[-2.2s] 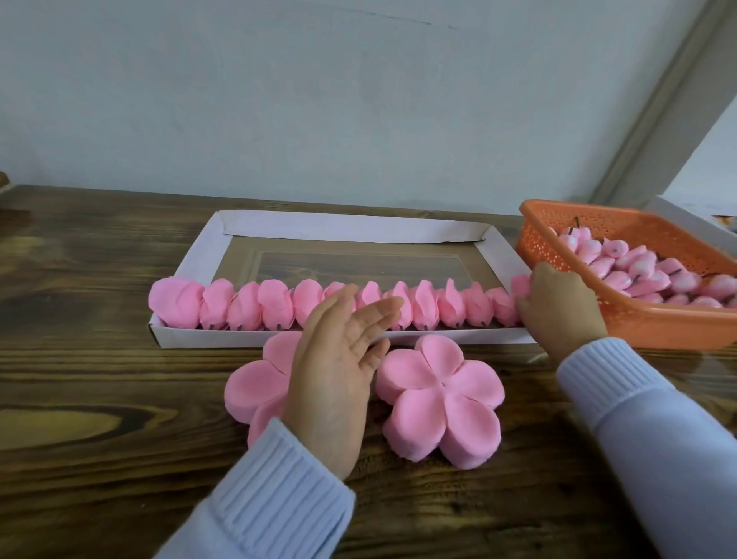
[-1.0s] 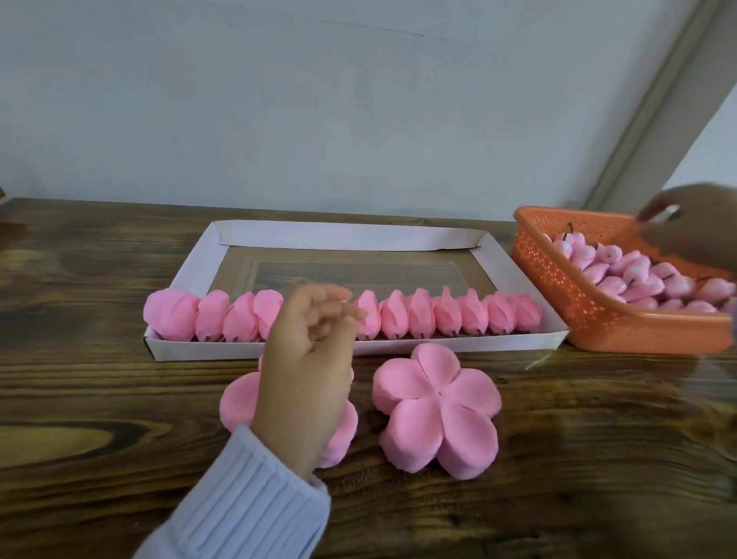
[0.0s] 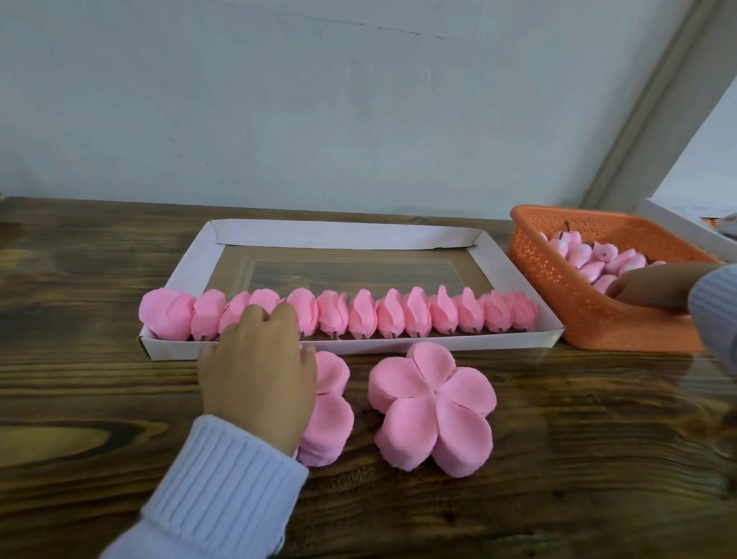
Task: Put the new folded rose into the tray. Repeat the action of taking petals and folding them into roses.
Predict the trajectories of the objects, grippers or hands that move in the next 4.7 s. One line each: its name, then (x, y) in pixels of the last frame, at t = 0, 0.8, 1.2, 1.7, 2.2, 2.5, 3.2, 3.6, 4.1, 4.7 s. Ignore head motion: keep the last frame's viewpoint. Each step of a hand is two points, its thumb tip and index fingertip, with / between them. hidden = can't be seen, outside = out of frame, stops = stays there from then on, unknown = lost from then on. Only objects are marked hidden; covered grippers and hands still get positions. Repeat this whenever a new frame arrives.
pink rosebud core on stem: hidden hidden (599, 200) (401, 326) (446, 335) (514, 307) (495, 317) (491, 318) stops
left hand: (305, 329)/(296, 318) (330, 327)/(315, 325) (399, 334)/(400, 319) (420, 330)/(428, 320) (447, 371)/(438, 303) (390, 379)/(389, 364) (388, 382)/(399, 370) (393, 377)/(404, 366) (388, 371)/(401, 365) (395, 382)/(393, 381)
right hand: (614, 287)/(619, 275) (597, 292)/(597, 290) (636, 185)/(625, 187) (435, 332)/(424, 331) (422, 343)/(413, 324) (504, 294)/(486, 301) (484, 305)/(470, 321) (479, 309)/(464, 325) stops

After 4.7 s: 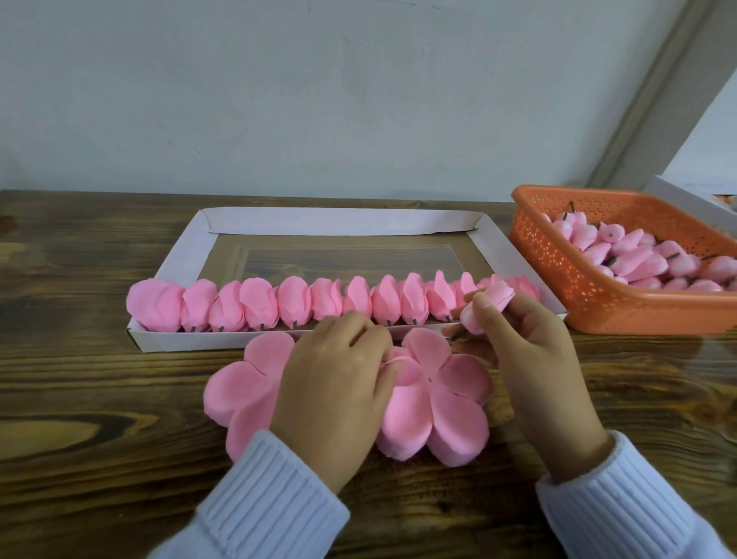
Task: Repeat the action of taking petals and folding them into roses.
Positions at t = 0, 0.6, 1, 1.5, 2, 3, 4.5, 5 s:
pink rosebud core on stem: (487, 307) (500, 298) (468, 316) (442, 333) (413, 349) (421, 363) (404, 363) (352, 330)
pink five-petal sheet: (428, 379) (410, 340) (416, 343) (413, 353) (409, 376) (430, 380) (418, 368) (378, 344)
left hand: (389, 371)/(387, 370) (361, 314)/(380, 320) (370, 314)/(426, 311) (413, 327)/(411, 320) (429, 361)/(442, 354) (455, 373)/(475, 355) (452, 356)/(463, 337) (413, 318)/(409, 329)
right hand: (474, 296)/(459, 313) (494, 292)/(475, 290) (444, 332)/(452, 308) (418, 354)/(424, 324) (397, 363)/(398, 325) (433, 341)/(448, 327) (441, 338)/(445, 335) (421, 357)/(415, 323)

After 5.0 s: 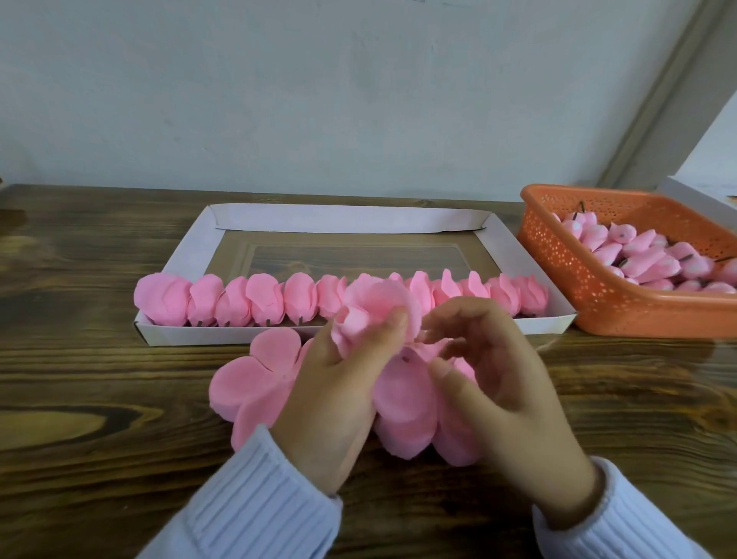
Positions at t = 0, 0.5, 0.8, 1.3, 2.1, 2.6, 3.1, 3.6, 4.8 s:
pink rosebud core on stem: (359, 326) (371, 330) (376, 331) (387, 335) (373, 319) (398, 313) (416, 335) (420, 357) (381, 326)
pink five-petal sheet: (386, 340) (396, 340) (399, 340) (412, 349) (400, 329) (430, 348) (430, 354) (431, 367) (399, 343)
left hand: (421, 315)/(417, 326) (415, 327)/(413, 318) (418, 332)/(415, 320) (420, 340)/(430, 316) (399, 382)/(417, 341) (434, 338)/(439, 329) (446, 366)/(455, 330) (459, 383)/(472, 335) (433, 335)/(432, 327)
right hand: (429, 355)/(423, 320) (430, 349)/(437, 350) (441, 340)/(443, 342) (447, 341)/(443, 342) (413, 360)/(429, 317) (426, 341)/(429, 335) (436, 341)/(461, 322) (440, 345)/(453, 338) (439, 347)/(438, 349)

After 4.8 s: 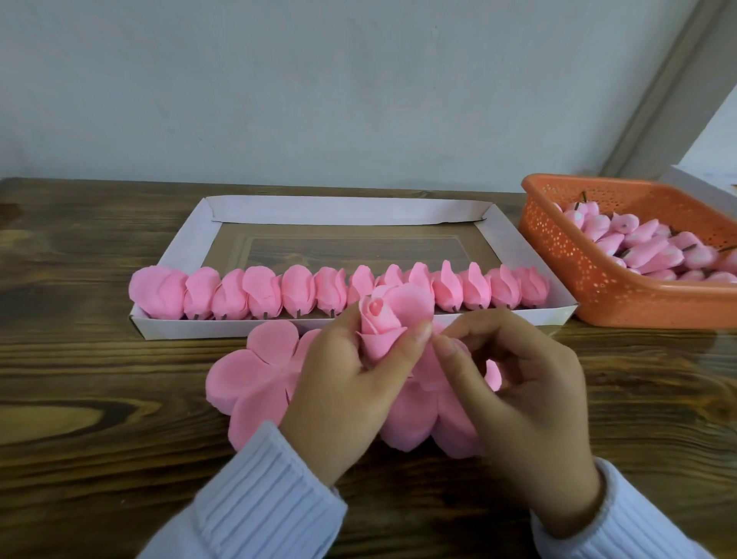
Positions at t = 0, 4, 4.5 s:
pink rosebud core on stem: (379, 318) (377, 366) (366, 356)
pink five-petal sheet: (396, 334) (390, 368) (378, 359)
right hand: (437, 338)/(436, 340) (391, 367)/(358, 394) (386, 379)/(360, 382)

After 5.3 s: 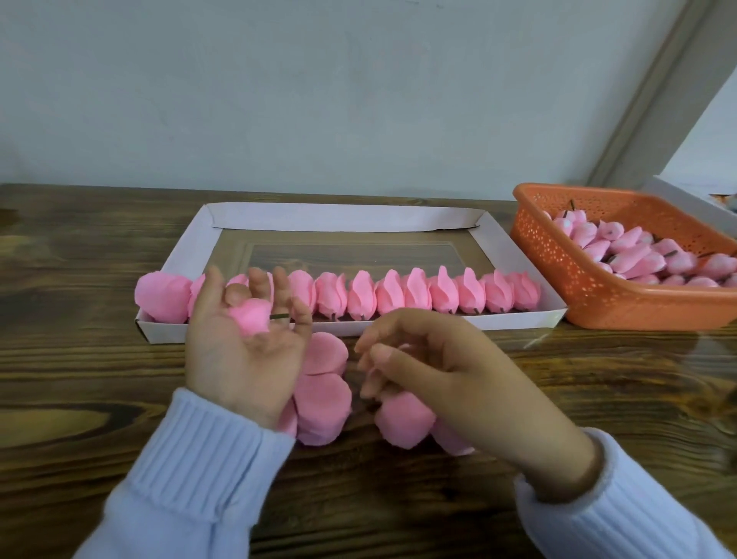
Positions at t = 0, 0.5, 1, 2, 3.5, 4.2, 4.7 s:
pink rosebud core on stem: (250, 316) (251, 317) (258, 317) (353, 348) (355, 339) (356, 341) (349, 332)
pink five-petal sheet: (251, 319) (252, 320) (259, 321) (359, 355) (371, 342) (373, 344) (353, 335)
pink five-petal sheet: (306, 380) (306, 380) (311, 381) (432, 333) (406, 353) (403, 348) (384, 331)
left hand: (214, 257)/(234, 300) (217, 258)/(234, 302) (219, 258)/(243, 299) (366, 283)/(373, 354) (350, 268)/(388, 278) (377, 295)/(415, 269) (370, 296)/(354, 222)
right hand: (371, 352)/(357, 355) (322, 402)/(325, 395) (331, 400)/(327, 374) (474, 296)/(472, 279) (414, 338)/(421, 340) (406, 340)/(413, 325) (436, 342)/(409, 285)

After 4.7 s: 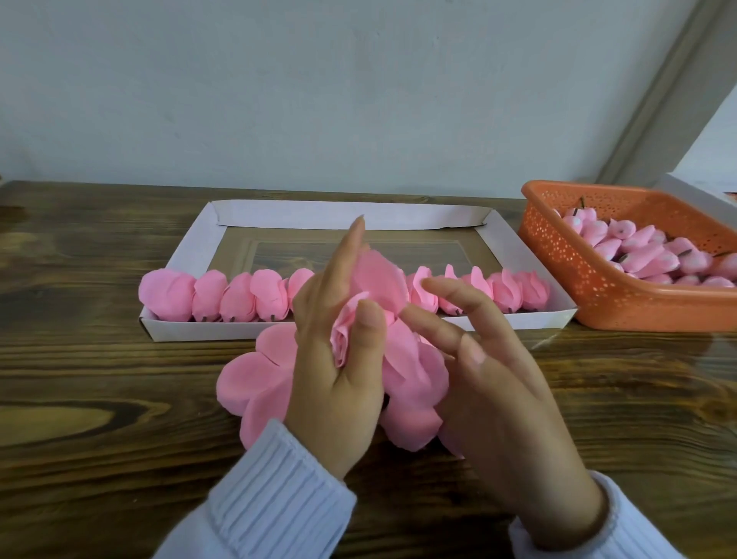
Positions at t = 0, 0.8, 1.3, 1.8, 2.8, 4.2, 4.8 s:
pink rosebud core on stem: (355, 332) (383, 339) (383, 344) (366, 334) (384, 347) (369, 320) (397, 347)
pink five-petal sheet: (359, 335) (387, 344) (393, 350) (377, 336) (392, 350) (376, 328) (400, 358)
pink five-petal sheet: (394, 332) (412, 358) (409, 369) (407, 383) (429, 345) (412, 337) (428, 351)
left hand: (378, 295)/(361, 219) (415, 313)/(400, 258) (471, 367)/(412, 252) (431, 322)/(450, 325) (445, 331)/(466, 303) (439, 330)/(425, 306) (462, 371)/(465, 341)
right hand: (445, 342)/(417, 284) (418, 349)/(389, 315) (414, 356)/(387, 321) (413, 353)/(374, 316) (453, 325)/(444, 337) (436, 333)/(432, 329) (441, 329)/(443, 332)

